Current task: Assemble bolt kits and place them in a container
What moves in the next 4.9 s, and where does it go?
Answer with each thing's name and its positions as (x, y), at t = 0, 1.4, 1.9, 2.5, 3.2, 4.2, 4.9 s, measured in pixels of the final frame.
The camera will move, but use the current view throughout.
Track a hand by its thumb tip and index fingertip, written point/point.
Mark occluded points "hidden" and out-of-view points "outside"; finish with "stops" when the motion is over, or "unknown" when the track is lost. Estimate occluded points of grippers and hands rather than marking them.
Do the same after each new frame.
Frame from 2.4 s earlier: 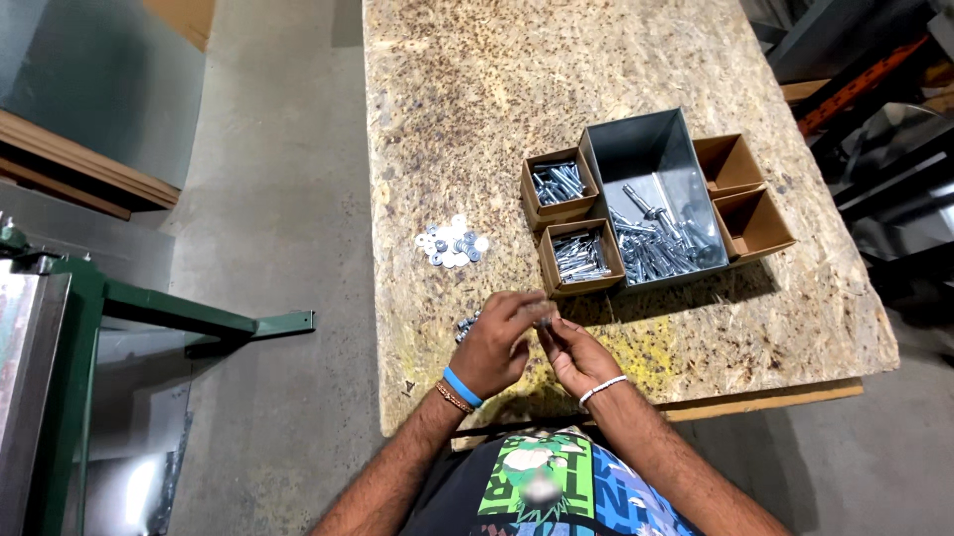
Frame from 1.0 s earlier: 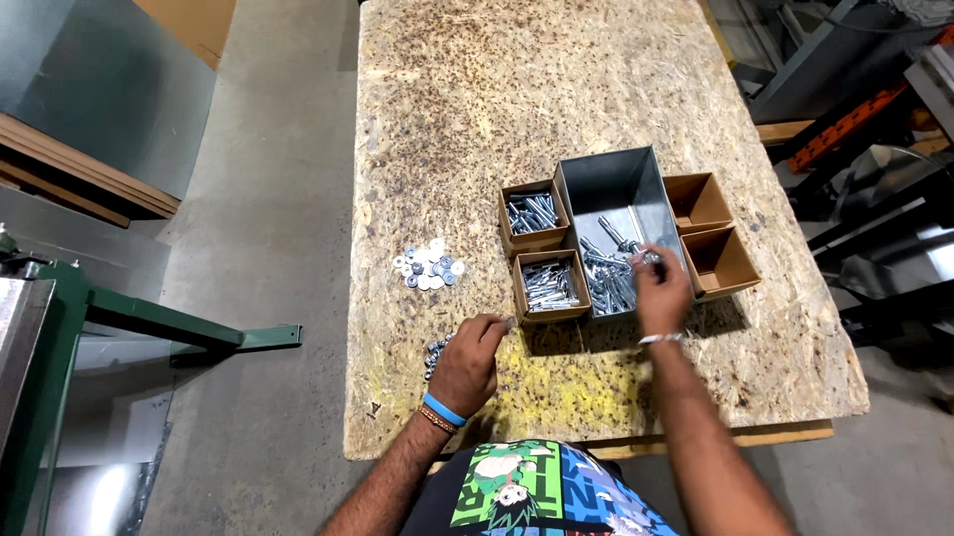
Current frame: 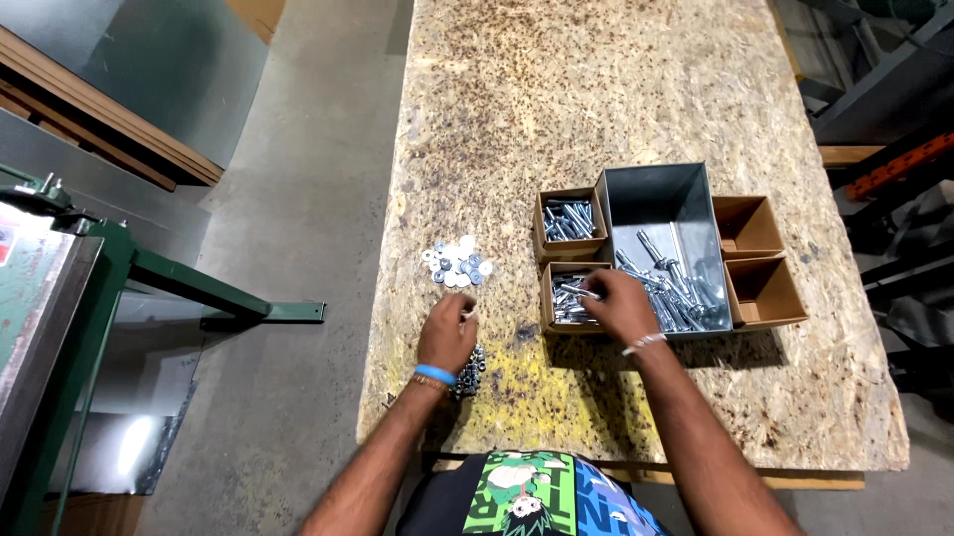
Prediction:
silver metal sleeve: (578, 290) (592, 338) (540, 370) (564, 360) (557, 369) (548, 378) (548, 374)
silver threaded bolt: hidden (559, 268) (533, 347) (561, 353) (550, 364) stops
left hand: (473, 318)/(475, 306) (557, 244)/(538, 228) (531, 326)/(522, 322) (457, 289)/(452, 274) (543, 355)/(539, 344) (454, 346)/(449, 340) (530, 357)/(522, 349)
right hand: (583, 303)/(584, 289) (593, 332)/(591, 323) (532, 351)/(528, 334) (566, 352)/(560, 347) (559, 347)/(562, 359) (554, 356)/(557, 366) (551, 358)/(548, 358)

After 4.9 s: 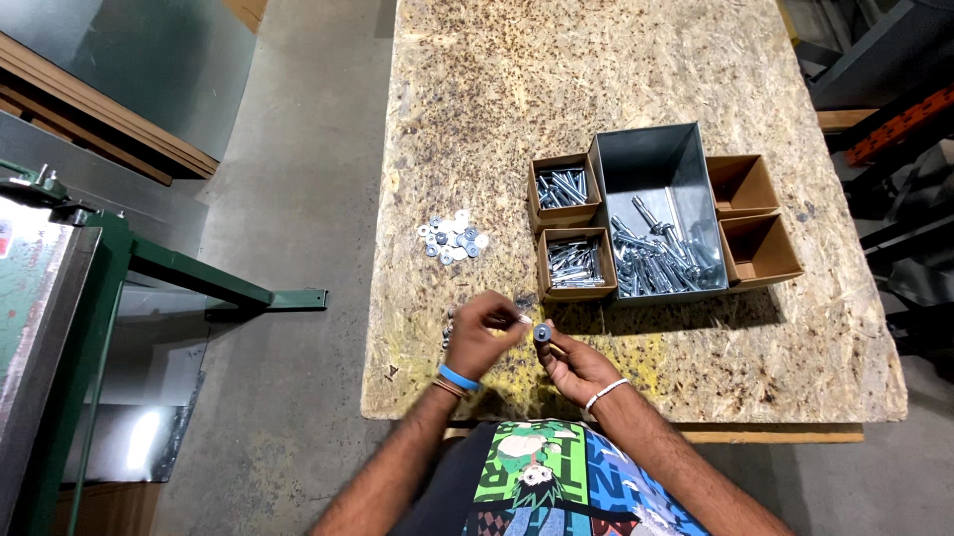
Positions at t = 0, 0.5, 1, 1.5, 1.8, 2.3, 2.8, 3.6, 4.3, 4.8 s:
silver metal sleeve: (547, 344) (550, 349) (551, 347) (546, 344) (547, 343) (546, 339) (548, 326) (670, 258) hidden hidden
silver threaded bolt: (543, 335) (542, 334) (541, 333) (540, 332) (541, 332) (539, 327) (543, 325) (666, 253) hidden hidden
flat metal washer: (541, 333) (542, 331) (544, 329) (539, 330) (540, 330) (539, 327) (539, 327) (661, 249) hidden hidden
steel hex nut: (525, 319) (533, 323) (542, 327) (539, 330) (539, 329) (538, 325) (587, 293) (660, 246) hidden hidden
left hand: (527, 324)/(518, 316) (544, 335)/(547, 326) (549, 335)/(538, 329) (548, 336)/(533, 328) (531, 333)/(531, 330) (546, 331)/(530, 323) (538, 320)/(524, 330) (515, 315)/(514, 284) (507, 304)/(502, 276) (566, 189)/(571, 190)
right hand: (549, 328)/(546, 328) (545, 331)/(543, 327) (543, 331)/(540, 326) (544, 328)/(546, 329) (545, 325)/(547, 328) (550, 319)/(554, 328) (554, 308)/(558, 325) (661, 260)/(672, 259) (553, 279)/(550, 256) (607, 253)/(609, 247)

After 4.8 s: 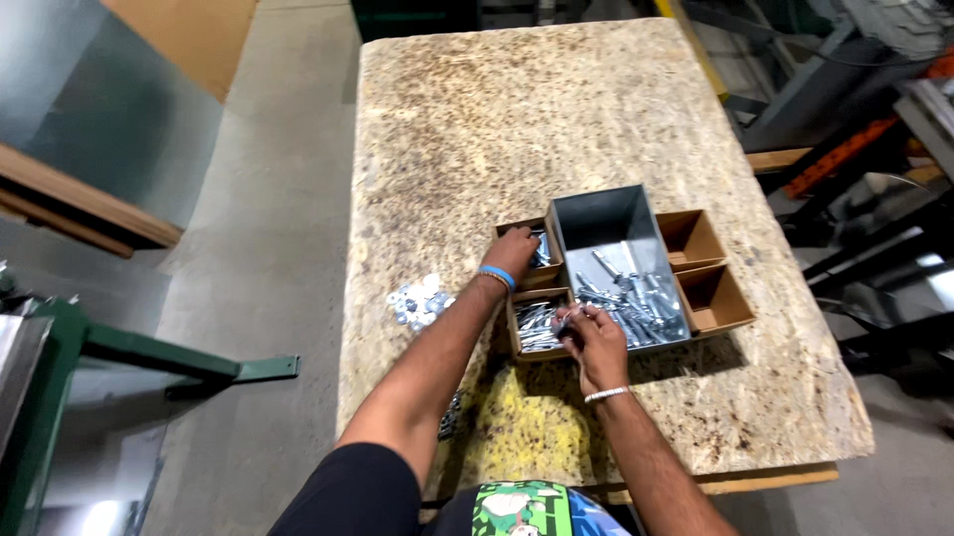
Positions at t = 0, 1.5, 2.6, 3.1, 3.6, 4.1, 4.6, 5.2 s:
silver metal sleeve: (563, 322) (499, 416) (522, 399) (511, 411) stops
silver threaded bolt: hidden (491, 391) (519, 390) (508, 404) stops
left hand: (530, 246)/(534, 246) (484, 382)/(490, 372) (505, 387)/(503, 373) (495, 402)/(491, 393) (434, 398)/(432, 395) (448, 400)/(444, 395) (441, 395)/(440, 391) (441, 402)/(445, 401)
right hand: (572, 310)/(574, 304) (488, 397)/(483, 367) (528, 383)/(524, 384) (511, 392)/(509, 394) stops

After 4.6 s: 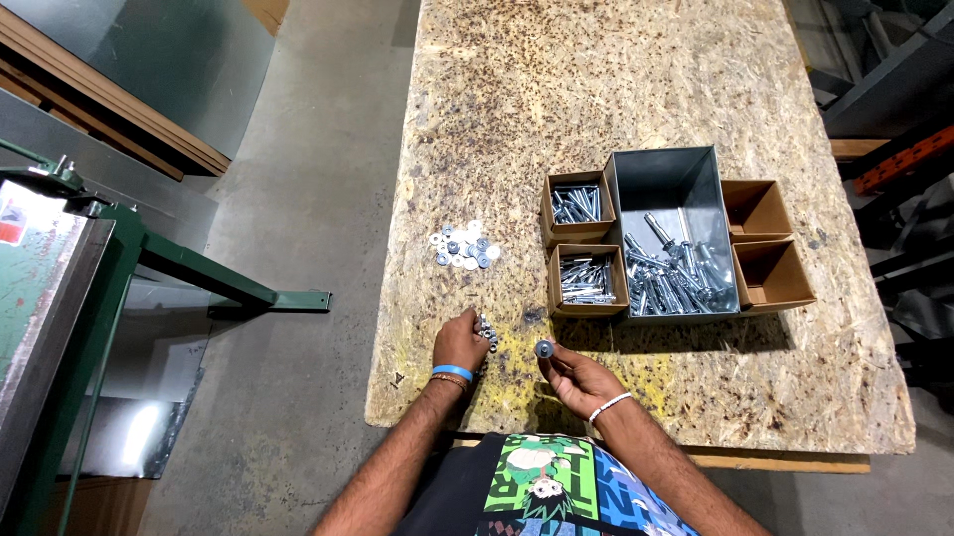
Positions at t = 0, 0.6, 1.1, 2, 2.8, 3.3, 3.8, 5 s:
silver metal sleeve: (547, 359) (543, 359) (544, 353) (549, 355) (549, 349) (552, 342) (576, 334) hidden
silver threaded bolt: (544, 350) (540, 350) (542, 344) hidden (546, 342) (547, 341) (570, 329) hidden
flat metal washer: (544, 350) (540, 348) (542, 343) hidden (546, 340) (541, 339) (564, 325) hidden
steel hex nut: hidden hidden (526, 330) hidden (545, 338) (553, 330) (561, 322) hidden
left hand: (476, 337)/(475, 333) (473, 345)/(477, 344) (528, 327)/(525, 324) (546, 346)/(550, 350) (534, 340)/(559, 329) (543, 335)/(530, 341) (550, 335)/(548, 331) (550, 257)/(547, 246)
right hand: (554, 345)/(549, 345) (551, 344)/(547, 344) (555, 339)/(552, 338) (554, 338)/(549, 334) (558, 335)/(553, 333) (558, 332)/(558, 338) (588, 326)/(583, 349) (596, 278)/(591, 269)

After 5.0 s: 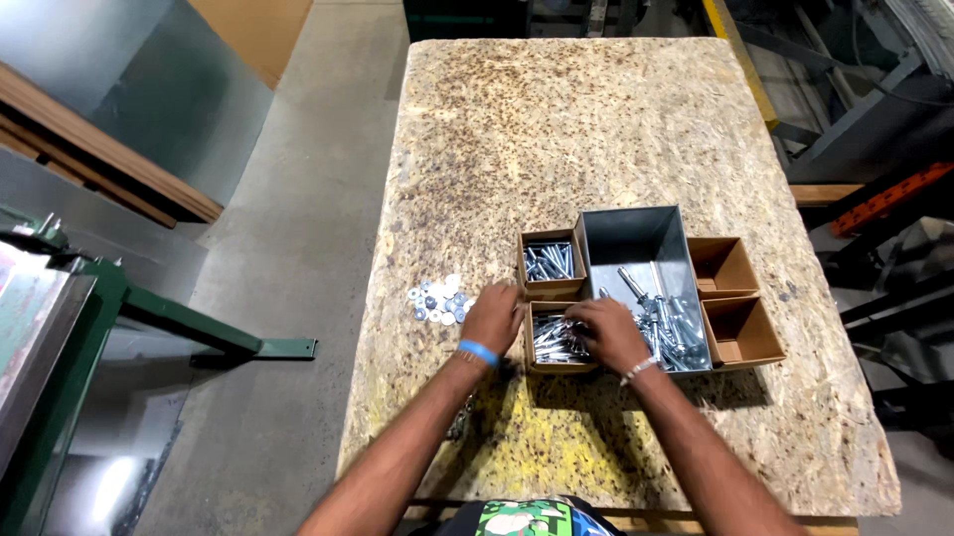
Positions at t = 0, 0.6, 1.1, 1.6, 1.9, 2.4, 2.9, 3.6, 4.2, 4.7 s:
silver metal sleeve: (569, 323) (594, 363) (552, 386) (510, 402) (514, 403) (534, 397) (550, 399) (523, 407) (535, 411) (534, 412)
silver threaded bolt: hidden hidden (532, 318) (487, 349) (509, 381) (532, 390) (549, 391) (520, 398) (534, 400) (532, 401)
flat metal washer: hidden hidden hidden hidden hidden hidden (454, 312) (520, 396) (534, 400) (532, 401)
left hand: (525, 309)/(522, 298) (560, 262)/(563, 261) (536, 312)/(525, 288) (482, 337)/(472, 316) (508, 368)/(505, 354) (467, 326)/(453, 318) (465, 321)/(461, 319) (491, 377)/(493, 361) (469, 403)/(461, 398) (465, 401)/(463, 399)
right hand: (570, 330)/(565, 321) (594, 357)/(596, 337) (549, 382)/(548, 359) (507, 398)/(504, 372) (512, 383)/(511, 353) (536, 391)/(531, 380) (557, 391)/(552, 386) (527, 396)/(524, 396) (542, 402)/(538, 399) (540, 402)/(537, 400)

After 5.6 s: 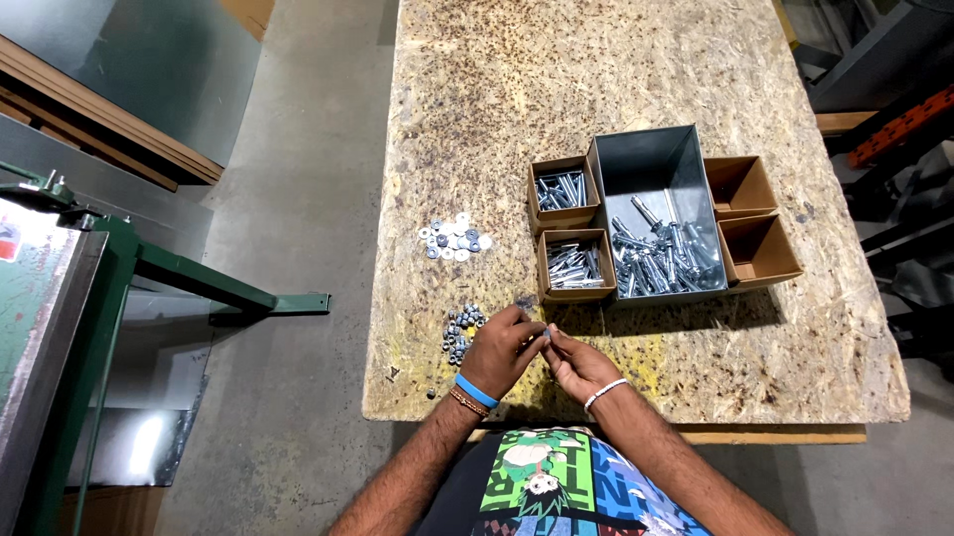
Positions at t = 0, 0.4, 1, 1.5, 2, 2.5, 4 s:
silver metal sleeve: (555, 344) (552, 341) (553, 339) (550, 338) (554, 328) (560, 326) (660, 249)
silver threaded bolt: (550, 332) (546, 329) (546, 329) (545, 329) (550, 328) (554, 325) (656, 248)
left hand: (542, 335)/(542, 329) (544, 332)/(538, 331) (535, 332)/(555, 323) (542, 331)/(537, 327) (552, 327)/(537, 334) (548, 319)/(532, 338) (507, 313)/(498, 300)
right hand: (553, 325)/(547, 325) (553, 330)/(550, 326) (555, 325)/(551, 323) (555, 323)/(552, 320) (565, 317)/(565, 318) (576, 319)/(582, 320) (650, 259)/(649, 246)

